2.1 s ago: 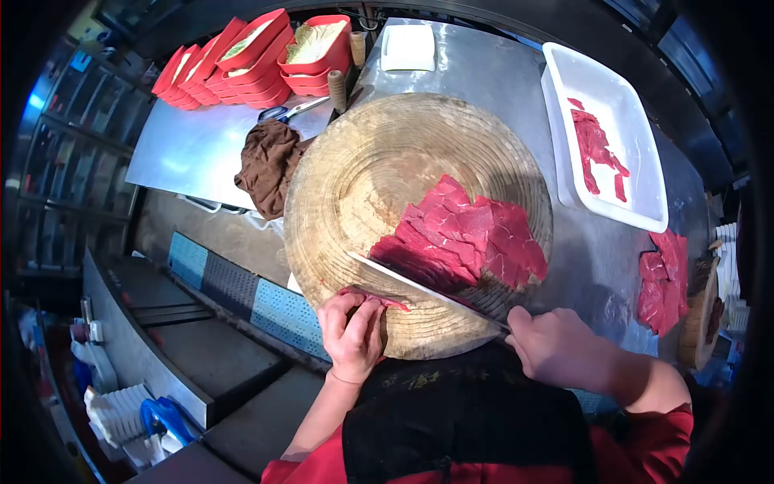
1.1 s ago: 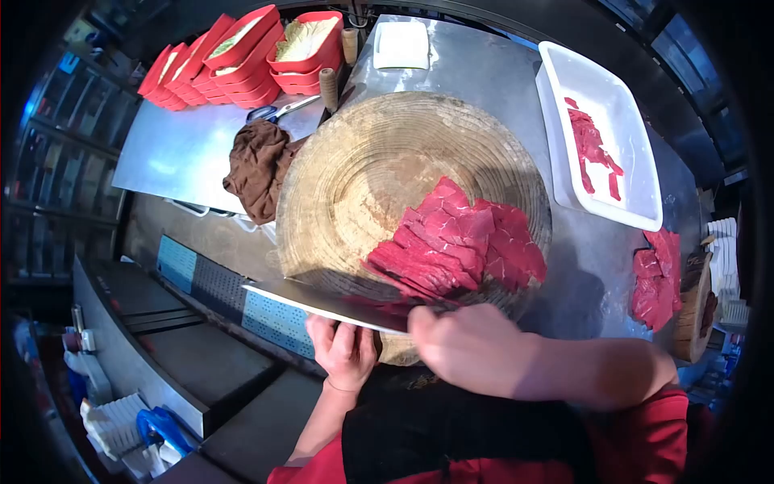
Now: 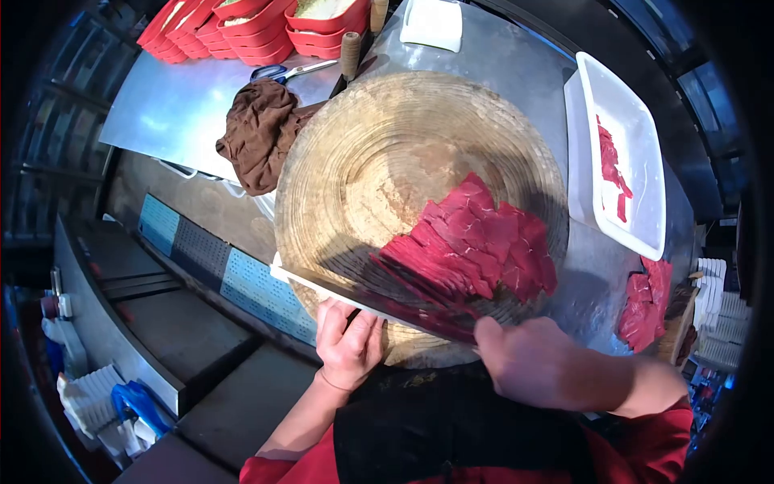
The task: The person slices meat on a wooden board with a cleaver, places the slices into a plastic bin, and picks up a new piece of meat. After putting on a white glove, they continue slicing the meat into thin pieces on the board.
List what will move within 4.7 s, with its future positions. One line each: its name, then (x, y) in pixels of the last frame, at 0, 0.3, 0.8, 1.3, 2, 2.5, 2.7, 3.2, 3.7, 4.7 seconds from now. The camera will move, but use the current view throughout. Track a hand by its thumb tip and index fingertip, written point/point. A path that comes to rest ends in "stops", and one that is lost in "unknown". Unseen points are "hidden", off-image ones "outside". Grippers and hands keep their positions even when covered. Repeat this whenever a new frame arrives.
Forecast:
cleaver with wooden handle: (381, 307) (350, 295) (428, 329) (397, 314) (428, 253) (570, 212) (599, 251) (517, 316) (692, 273) (598, 414)
pile of red meat slices: (469, 246) (469, 246) (469, 246) (469, 246) (469, 246) (469, 246) (491, 253) (495, 236) (667, 144) (607, 170)
left hand: (378, 311)/(375, 303) (380, 310)/(378, 308) (377, 310)/(376, 307) (376, 309)/(374, 302) (379, 310)/(379, 311) (416, 323)/(406, 258) (454, 348)/(448, 268) (525, 297)/(512, 224) unknown
right hand: (493, 365)/(496, 344) (456, 348)/(459, 333) (517, 373)/(534, 363) (506, 364)/(511, 346) (487, 311)/(486, 294) (581, 274)/(580, 265) (602, 314)/(604, 303) (509, 357)/(516, 342) (673, 309)/(673, 297) (578, 432)/(579, 427)

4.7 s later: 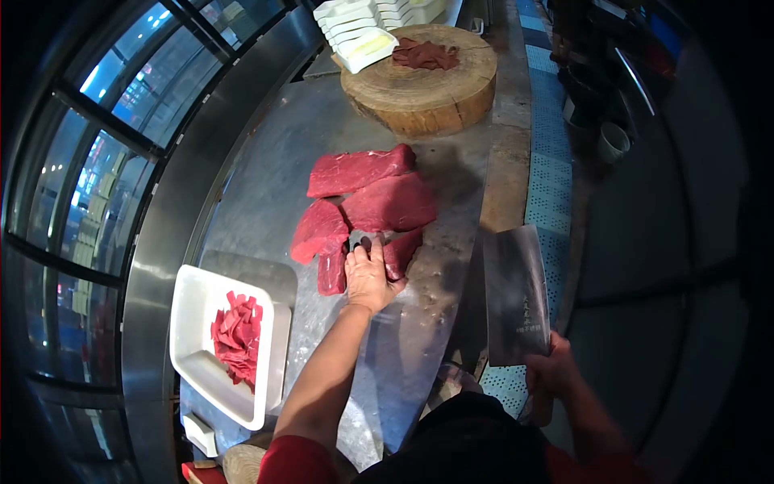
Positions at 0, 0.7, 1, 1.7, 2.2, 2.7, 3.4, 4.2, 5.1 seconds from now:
cleaver with wooden handle: (516, 299) (390, 311) (295, 410) outside (274, 483) outside outside outside outside
tapered chunk of raw meat: (400, 253) (290, 447) outside outside outside outside outside outside outside
left hand: (400, 283)/(373, 237) (267, 462)/(282, 417) outside outside outside outside outside outside outside
right hand: (525, 359)/(527, 343) (435, 363)/(430, 350) (356, 439)/(340, 428) outside outside outside outside outside outside

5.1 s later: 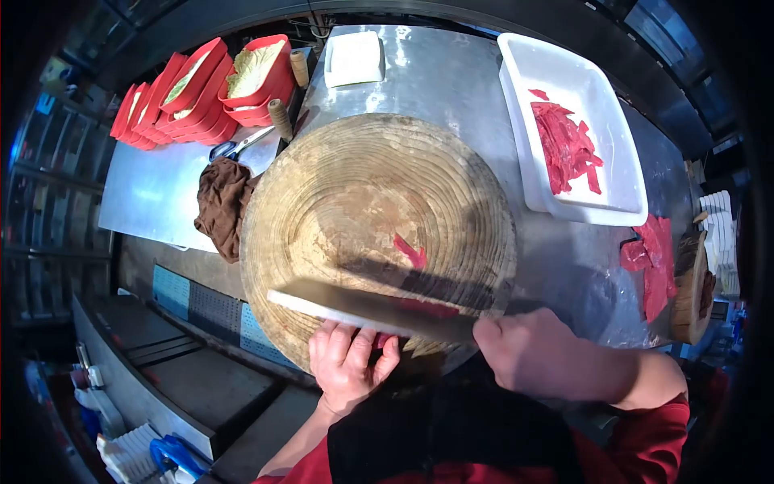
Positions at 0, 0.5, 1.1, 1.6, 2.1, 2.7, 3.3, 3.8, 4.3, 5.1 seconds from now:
cleaver with wooden handle: (377, 311) (400, 350) (375, 287) (399, 353) (335, 283) (397, 353) (352, 232) (413, 181) (377, 208) hidden
tapered chunk of raw meat: (385, 336) (378, 306) (373, 319) (375, 307) (371, 318) (372, 308) (373, 316) (409, 287) hidden hidden
left hand: (389, 337)/(378, 323) (371, 350)/(367, 332) (393, 337)/(377, 322) (368, 347)/(364, 333) (390, 337)/(375, 324) (379, 351)/(369, 334) (390, 338)/(377, 328) (399, 340)/(381, 321) (290, 410)/(313, 401) (159, 432)/(162, 427)
right hand: (491, 348)/(496, 337) (499, 357)/(507, 352) (482, 342)/(489, 330) (508, 365)/(514, 358) (438, 328)/(445, 313) (511, 368)/(515, 361) (421, 302)/(433, 289) (460, 252)/(472, 229) (233, 379)/(237, 364) (148, 401)/(152, 399)

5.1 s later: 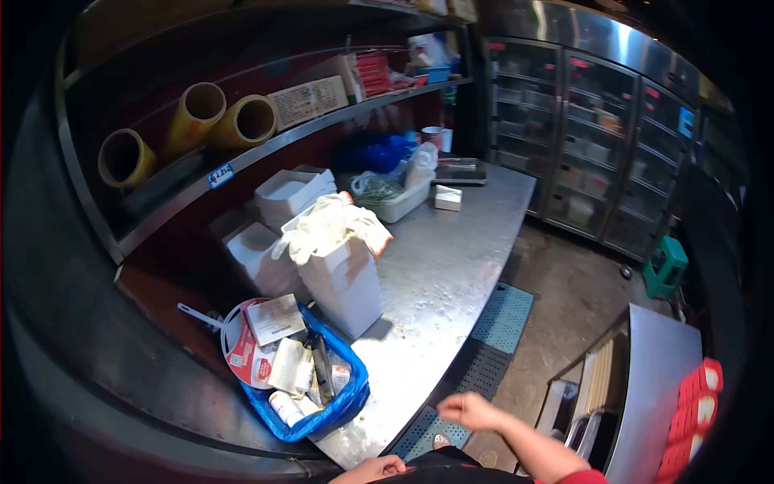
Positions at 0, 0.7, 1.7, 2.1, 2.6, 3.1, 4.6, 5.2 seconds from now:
white knit glove with orange cuff: (359, 225) (354, 224) outside hidden hidden hidden hidden hidden
white latex glove: (317, 230) (307, 223) outside outside hidden hidden hidden hidden
left hand: (393, 451)/(399, 451) (385, 476)/(382, 471) outside outside unknown
right hand: (439, 418)/(437, 413) (312, 176)/(320, 172) outside unknown

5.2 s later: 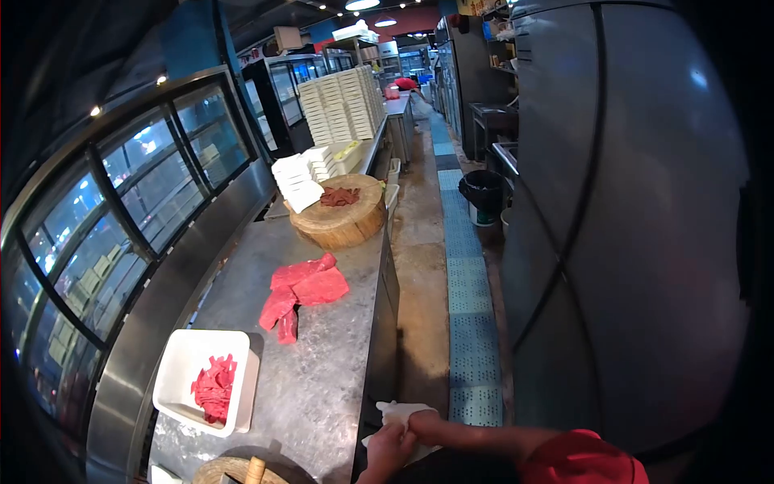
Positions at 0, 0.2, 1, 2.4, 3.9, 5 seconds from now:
white knit glove with orange cuff: (403, 417) (415, 407) (427, 396) (379, 337) hidden hidden
white latex glove: hidden hidden hidden (384, 407) (390, 394) (402, 401)
left hand: (414, 432)/(401, 436) (425, 433)/(413, 438) (432, 431)/(422, 434) (433, 402)/(431, 403) (362, 407)/(358, 402) (393, 399)/(396, 394)
right hand: (393, 431)/(384, 424) (396, 409)/(393, 403) (405, 416)/(406, 405) (384, 293)/(340, 291) (401, 363)/(393, 363) (385, 386)/(386, 381)

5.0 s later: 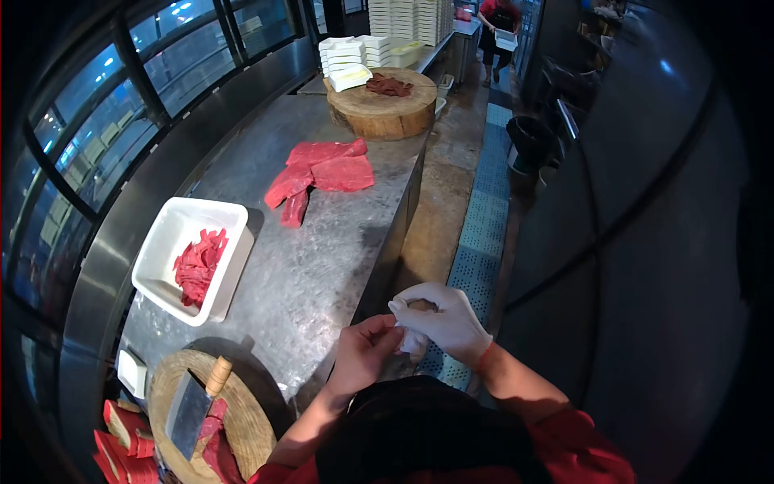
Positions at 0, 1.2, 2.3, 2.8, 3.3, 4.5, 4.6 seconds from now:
white latex glove: (411, 334) (411, 287) (426, 275) (406, 301) (390, 305) (359, 323) (354, 322)
left hand: (401, 329)/(405, 324) (413, 339)/(416, 344) (461, 334)/(453, 333) (454, 332)/(439, 343) (450, 336)/(431, 345) (422, 346)/(412, 357) (418, 346)/(408, 357)
right hand: (400, 311)/(399, 304) (428, 318)/(422, 320) (441, 249)/(408, 249) (413, 269)/(382, 290) (376, 296)/(362, 297) (358, 337)/(328, 323) (348, 334)/(318, 322)

